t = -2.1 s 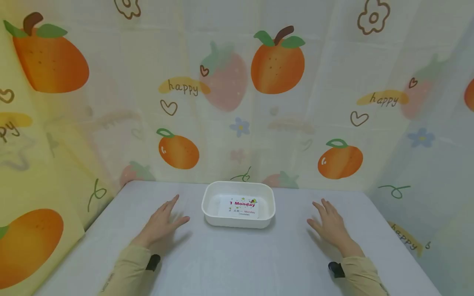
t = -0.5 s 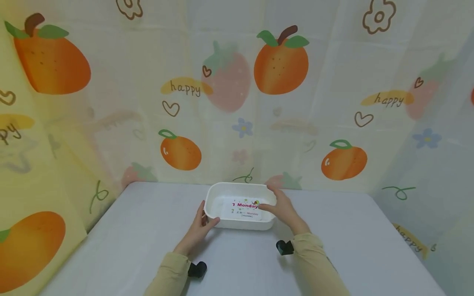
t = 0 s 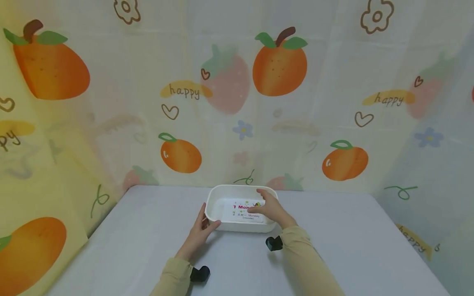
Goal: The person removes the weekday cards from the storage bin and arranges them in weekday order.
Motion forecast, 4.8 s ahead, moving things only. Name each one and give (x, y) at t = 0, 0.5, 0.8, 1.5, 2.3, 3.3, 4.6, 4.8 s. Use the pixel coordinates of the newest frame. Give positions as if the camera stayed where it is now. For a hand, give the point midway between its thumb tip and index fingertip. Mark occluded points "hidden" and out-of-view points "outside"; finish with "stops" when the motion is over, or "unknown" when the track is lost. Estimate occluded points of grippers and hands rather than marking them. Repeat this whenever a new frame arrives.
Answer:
Monday flashcard: (247, 210) (247, 210) (248, 209) (248, 210) (248, 211) (247, 205) (274, 195) (290, 195)
right hand: (249, 199) (246, 201) (247, 204) (249, 206) (250, 209) (249, 203) (281, 188) (297, 189)

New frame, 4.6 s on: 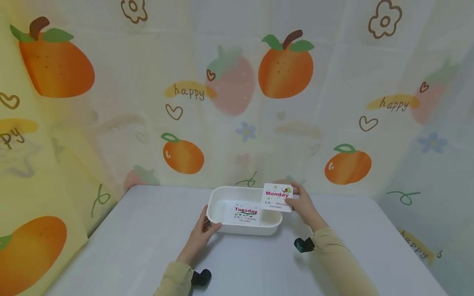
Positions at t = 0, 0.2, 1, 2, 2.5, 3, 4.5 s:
Monday flashcard: (277, 197) (292, 198) (298, 212) stops
right hand: (284, 191) (300, 192) (303, 204) (300, 209) (299, 210) (298, 210) (284, 190)

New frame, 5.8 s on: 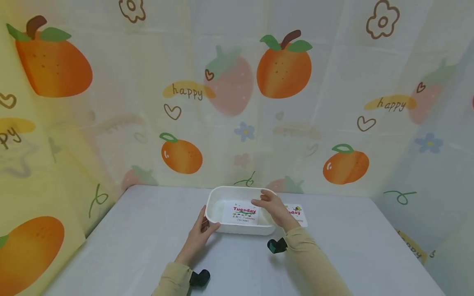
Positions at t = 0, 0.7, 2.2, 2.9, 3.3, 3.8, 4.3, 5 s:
right hand: (252, 195) (249, 201) (247, 209) (247, 210) (248, 211) (249, 208) (254, 203) (254, 198)

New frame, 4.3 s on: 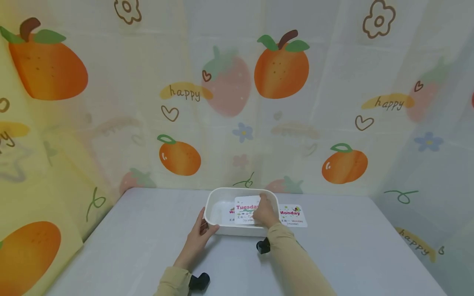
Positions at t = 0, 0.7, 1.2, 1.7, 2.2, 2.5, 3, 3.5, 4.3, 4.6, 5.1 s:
Tuesday flashcard: (247, 210) (248, 207) (259, 204) (267, 204) (279, 205) (290, 204) (307, 210) (318, 213) stops
right hand: (254, 204) (253, 200) (265, 199) (275, 200) (287, 200) (299, 201) (316, 209) (327, 210) stops

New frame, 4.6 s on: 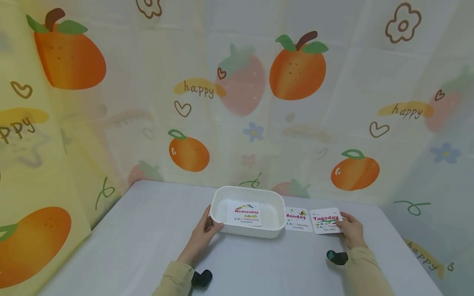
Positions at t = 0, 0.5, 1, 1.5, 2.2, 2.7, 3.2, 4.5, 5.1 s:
right hand: (334, 216) (332, 217) (331, 220) (331, 221) (326, 209) (304, 199) (285, 198) (255, 200) (253, 203)

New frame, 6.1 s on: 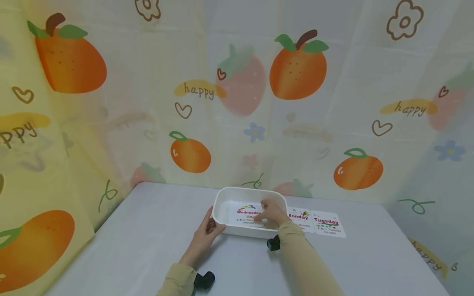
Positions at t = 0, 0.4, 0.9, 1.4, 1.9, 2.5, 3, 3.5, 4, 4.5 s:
Wednesday flashcard: (249, 215) (249, 214) (250, 216) (250, 216) (250, 215) (250, 213) (249, 208) (257, 204) (284, 203) (318, 212)
right hand: (253, 210) (252, 210) (253, 212) (253, 215) (253, 213) (253, 209) (254, 202) (264, 197) (293, 201) (328, 213)

